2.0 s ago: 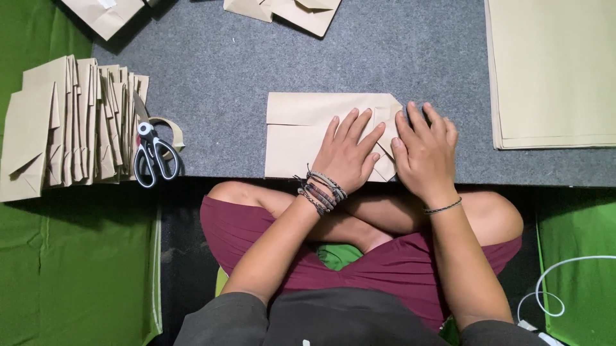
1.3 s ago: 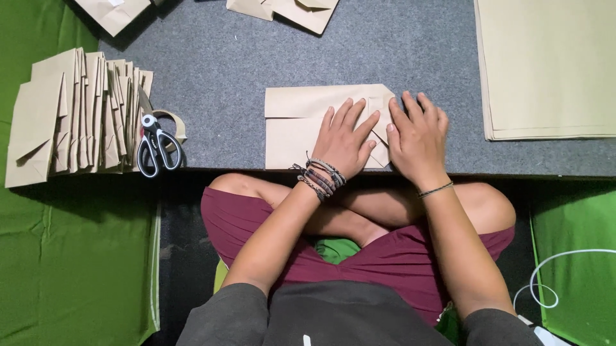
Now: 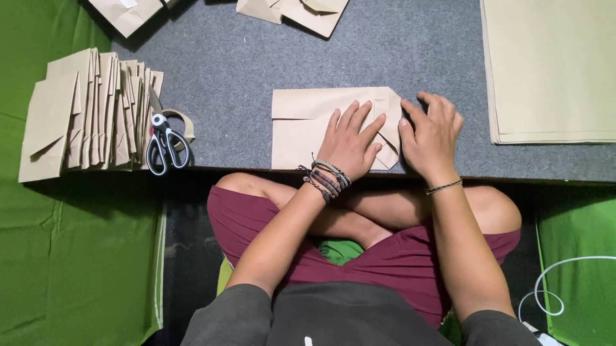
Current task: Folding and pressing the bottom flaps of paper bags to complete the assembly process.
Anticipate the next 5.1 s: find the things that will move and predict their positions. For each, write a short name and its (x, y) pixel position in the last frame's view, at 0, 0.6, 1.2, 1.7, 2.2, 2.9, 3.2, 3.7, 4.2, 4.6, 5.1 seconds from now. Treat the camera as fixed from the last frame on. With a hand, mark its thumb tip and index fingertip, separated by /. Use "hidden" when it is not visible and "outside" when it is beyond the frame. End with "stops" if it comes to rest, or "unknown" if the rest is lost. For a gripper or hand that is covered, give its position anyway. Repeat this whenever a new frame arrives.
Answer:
left hand: (379, 145)/(384, 115) (380, 146)/(384, 115) (374, 150)/(384, 116) (374, 148)/(384, 118) (384, 148)/(385, 117) (376, 152)/(386, 118) (366, 151)/(385, 119) (372, 146)/(386, 118) (389, 140)/(382, 120) stops
right hand: (402, 122)/(402, 105) (396, 142)/(404, 114) (391, 152)/(408, 120) (395, 156)/(393, 132) (407, 167)/(411, 142) (399, 171)/(400, 149) (420, 164)/(409, 150) (406, 163)/(401, 145) (397, 131)/(396, 110) (399, 117)/(400, 98) (397, 123)/(395, 103)

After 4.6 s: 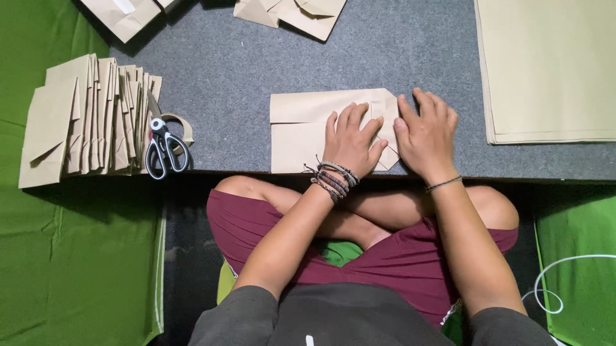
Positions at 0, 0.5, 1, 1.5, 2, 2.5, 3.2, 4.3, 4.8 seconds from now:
left hand: (387, 141)/(379, 121) (387, 140)/(382, 120) (386, 140)/(381, 121) (386, 141)/(379, 123) (368, 132)/(380, 122) (374, 149)/(383, 121) (373, 148)/(380, 120) (380, 140)/(377, 125) (379, 144)/(375, 126)
right hand: (397, 120)/(398, 101) (395, 126)/(393, 106) (396, 122)/(397, 102) (397, 159)/(394, 133) (408, 172)/(401, 150) (399, 176)/(398, 149) (388, 172)/(397, 142) (392, 161)/(388, 149) (382, 168)/(394, 141)

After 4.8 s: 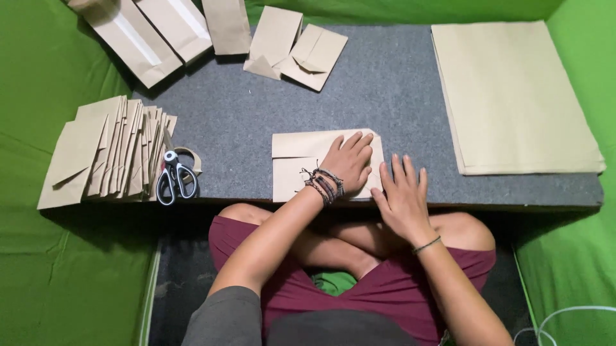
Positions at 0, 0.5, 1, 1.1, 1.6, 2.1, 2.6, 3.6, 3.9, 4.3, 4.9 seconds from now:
brown paper bag with folded bottom: (328, 164) (328, 164) (328, 164) (328, 164) (328, 164) (328, 164) (326, 160) (356, 183) (352, 167) (362, 168) (384, 126)
left hand: (369, 169)/(365, 154) (368, 166)/(377, 138) (374, 170)/(360, 131) (373, 170)/(357, 134) (367, 190)/(363, 161) (368, 210)/(369, 181) (368, 198)/(359, 163) (357, 149)/(371, 111) (344, 122)/(348, 107) (351, 114)/(354, 97) (365, 122)/(375, 113)
right hand: (373, 190)/(383, 167) (373, 188)/(385, 162) (370, 152)/(365, 130) (369, 151)/(362, 131) (368, 152)/(361, 131) (369, 152)/(362, 132) (375, 138)/(377, 127) (383, 145)/(377, 121) (375, 178)/(388, 115) (403, 135)/(389, 118) (393, 118)/(394, 118)

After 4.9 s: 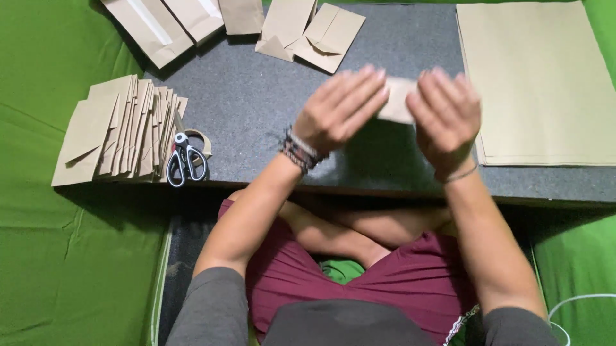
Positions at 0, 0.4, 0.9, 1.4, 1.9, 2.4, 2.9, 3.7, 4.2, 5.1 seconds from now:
brown paper bag with folded bottom: (397, 100) (360, 125) (365, 126) (386, 85) (387, 86) (391, 86) stops
left hand: (377, 96)/(387, 86) (348, 166)/(355, 157) (348, 185)/(357, 167) (359, 141)/(371, 114) (372, 154)/(372, 120) (371, 149)/(368, 116) (382, 162)/(380, 127) (361, 144)/(342, 116) (379, 161)/(381, 128) (377, 162)/(379, 130)
right hand: (407, 93)/(407, 91) (375, 168)/(367, 157) (374, 182)/(369, 159) (398, 137)/(390, 113) (374, 156)/(385, 123) (379, 156)/(388, 123) (380, 158)/(387, 125) (377, 157)/(385, 124) (410, 157)/(431, 131) (396, 152)/(416, 133)

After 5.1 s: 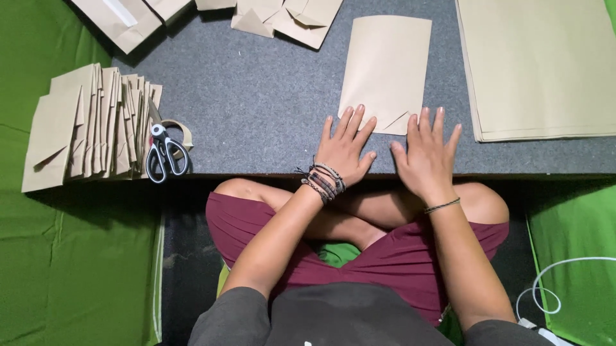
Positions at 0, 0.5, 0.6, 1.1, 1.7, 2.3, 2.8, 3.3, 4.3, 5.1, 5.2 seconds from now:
brown paper bag with folded bottom: (385, 74) (383, 92) (386, 88) (397, 79) (385, 65) (338, 125) (354, 101) (341, 101) stops
left hand: (373, 154)/(373, 119) (374, 153)/(370, 131) (374, 152)/(368, 131) (382, 152)/(376, 132) (444, 117)/(444, 107) (348, 175)/(348, 178) (331, 148)/(343, 154) (359, 181)/(355, 144) (368, 179)/(364, 141) (374, 182)/(366, 134) (367, 173)/(348, 128)
right hand: (393, 143)/(414, 120) (430, 128)/(441, 111) (433, 128)/(446, 111) (432, 111)/(442, 100) (461, 117)/(458, 101) (339, 166)/(334, 154) (357, 162)/(354, 146) (382, 157)/(377, 140) (382, 153)/(387, 133) (381, 153)/(385, 137) (379, 154)/(383, 138)

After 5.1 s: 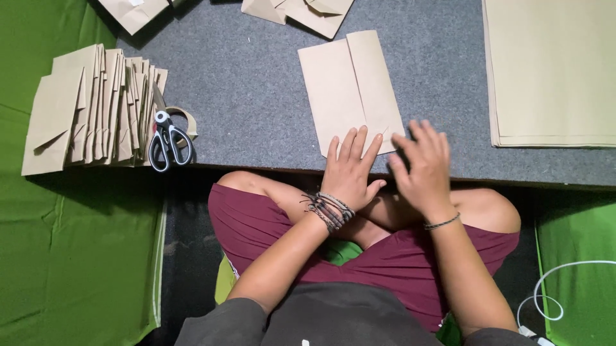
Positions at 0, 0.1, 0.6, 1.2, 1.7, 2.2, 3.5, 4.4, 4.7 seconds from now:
brown paper bag with folded bottom: (350, 94) (350, 94) (350, 94) (350, 94) (350, 94) (355, 112) (386, 20) (380, 20) (390, 17)
left hand: (383, 184)/(378, 135) (377, 175)/(361, 128) (364, 174)/(354, 138) (343, 191)/(331, 148) (345, 189)/(319, 148) (351, 190)/(341, 153) (363, 85)/(355, 63) (364, 96)/(352, 64) (367, 100)/(357, 92)
right hand: (392, 155)/(397, 140) (390, 156)/(395, 140) (364, 165)/(377, 129) (366, 164)/(380, 131) (366, 166)/(382, 130) (381, 166)/(403, 136) (407, 77)/(431, 48) (390, 95)/(403, 82) (399, 91)/(407, 80)

